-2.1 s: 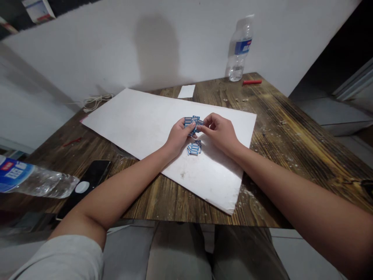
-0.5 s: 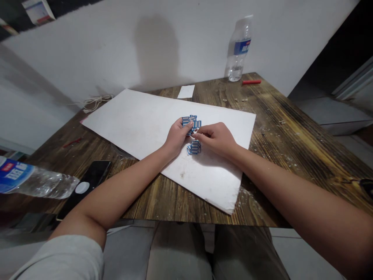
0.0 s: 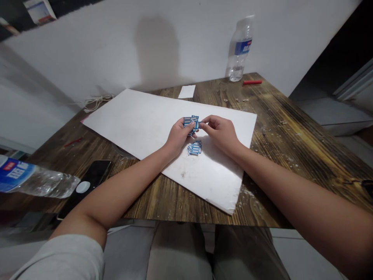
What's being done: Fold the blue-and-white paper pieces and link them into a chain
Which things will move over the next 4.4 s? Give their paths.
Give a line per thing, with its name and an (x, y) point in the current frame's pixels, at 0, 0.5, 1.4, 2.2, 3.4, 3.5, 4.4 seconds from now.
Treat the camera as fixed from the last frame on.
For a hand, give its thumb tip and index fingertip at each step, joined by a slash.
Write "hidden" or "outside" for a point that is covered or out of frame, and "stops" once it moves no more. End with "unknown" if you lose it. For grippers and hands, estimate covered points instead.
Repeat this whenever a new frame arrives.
right hand: (200, 125)/(200, 127) (205, 119)/(206, 122) (199, 125)/(206, 130) stops

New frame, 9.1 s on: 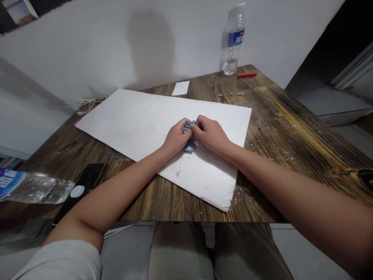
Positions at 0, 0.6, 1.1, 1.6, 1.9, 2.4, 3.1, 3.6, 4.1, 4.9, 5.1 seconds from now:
left hand: (194, 128)/(193, 130) (194, 129)/(193, 130) (194, 129)/(193, 130) (194, 128)/(192, 130) (194, 128)/(193, 130) (195, 127)/(193, 129) (194, 123)/(191, 126) (191, 121)/(189, 124) (193, 122)/(189, 125) (195, 129)/(192, 128) (196, 129)/(194, 129)
right hand: (190, 125)/(198, 130) (191, 125)/(198, 130) (191, 125)/(198, 130) (191, 125)/(198, 130) (191, 125)/(198, 129) (192, 123)/(197, 129) (198, 116)/(202, 123) (198, 120)/(201, 126) (197, 115)/(200, 121) (190, 125)/(195, 125) (191, 125)/(196, 125)

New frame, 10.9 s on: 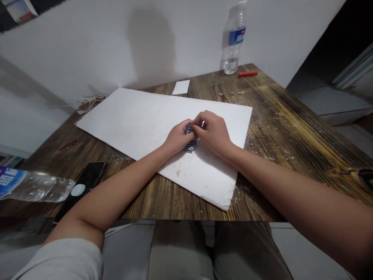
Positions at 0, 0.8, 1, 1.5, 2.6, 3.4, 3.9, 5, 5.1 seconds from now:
right hand: (196, 127)/(195, 128) (194, 125)/(195, 127) (195, 125)/(195, 126) (195, 125)/(195, 126) (199, 121)/(200, 121) (197, 121)/(197, 121) (194, 124)/(196, 124) (196, 121)/(198, 122) (196, 121)/(198, 122)

